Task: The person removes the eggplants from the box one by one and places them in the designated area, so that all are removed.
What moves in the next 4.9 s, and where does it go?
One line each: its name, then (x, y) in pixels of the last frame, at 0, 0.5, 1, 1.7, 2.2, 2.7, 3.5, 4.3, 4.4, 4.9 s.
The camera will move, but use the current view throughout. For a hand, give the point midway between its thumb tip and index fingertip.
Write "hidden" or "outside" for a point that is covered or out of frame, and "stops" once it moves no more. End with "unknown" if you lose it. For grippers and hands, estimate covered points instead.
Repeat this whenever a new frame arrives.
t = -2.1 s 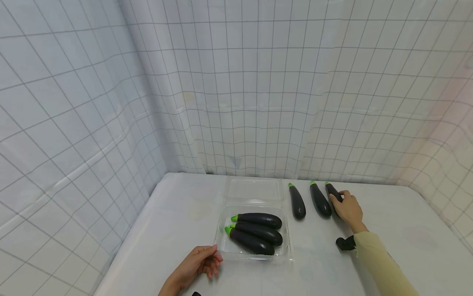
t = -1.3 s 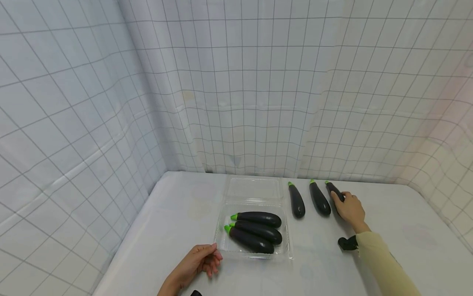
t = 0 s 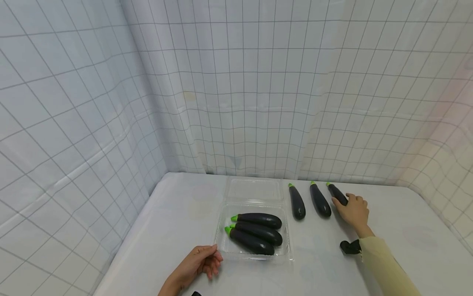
right hand: (333, 196) (319, 188) (291, 185) (255, 206) (243, 225) (239, 234) (240, 238) (239, 241) stops

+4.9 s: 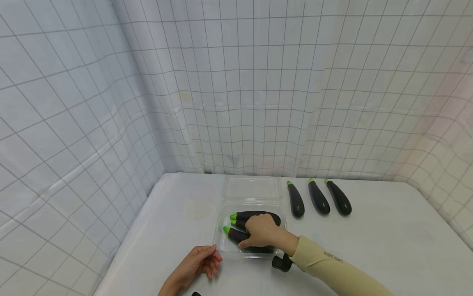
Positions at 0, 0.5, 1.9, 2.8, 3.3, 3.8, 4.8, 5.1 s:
dark purple eggplant: (248, 241) (248, 241) (247, 239) (245, 236) (245, 234) (245, 231) (248, 218) (248, 218)
right hand: (239, 242) (239, 243) (236, 239) (235, 235) (235, 233) (234, 231) (236, 219) (237, 218)

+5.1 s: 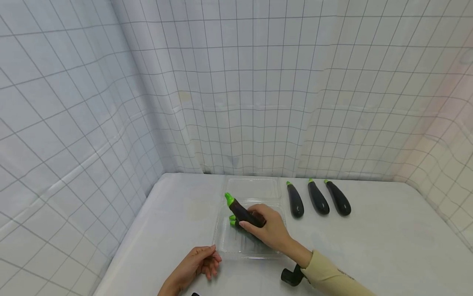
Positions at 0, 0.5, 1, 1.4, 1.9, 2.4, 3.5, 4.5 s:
dark purple eggplant: (248, 218) (255, 214) (265, 212) (276, 210) (290, 210) (302, 214) (312, 232) (313, 242)
right hand: (236, 218) (244, 212) (257, 209) (268, 205) (282, 204) (295, 208) (302, 222) (301, 230)

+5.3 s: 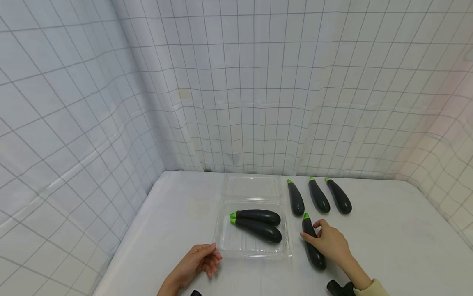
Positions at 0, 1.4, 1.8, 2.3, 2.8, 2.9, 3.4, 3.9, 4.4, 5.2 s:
right hand: (300, 231) (302, 228) (303, 225) (299, 218) (292, 215) (290, 214) (278, 212) (263, 210) (250, 211) (246, 221)

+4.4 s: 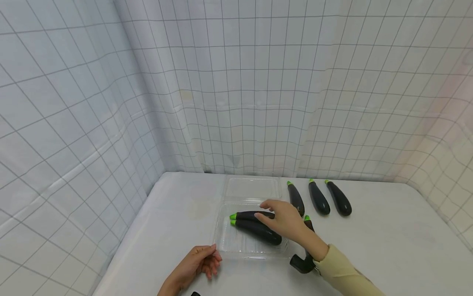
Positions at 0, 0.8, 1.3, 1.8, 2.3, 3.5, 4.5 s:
right hand: (250, 212) (246, 222) (246, 225) (246, 227) (247, 230) stops

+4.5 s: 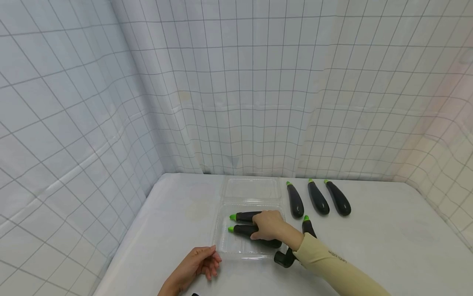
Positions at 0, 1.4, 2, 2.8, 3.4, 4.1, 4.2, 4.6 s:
dark purple eggplant: (256, 234) (255, 235) (255, 235) (252, 232) (251, 227) (251, 222) (252, 222) (254, 218)
right hand: (246, 233) (245, 233) (245, 232) (242, 229) (240, 225) (240, 221) (241, 220) (244, 217)

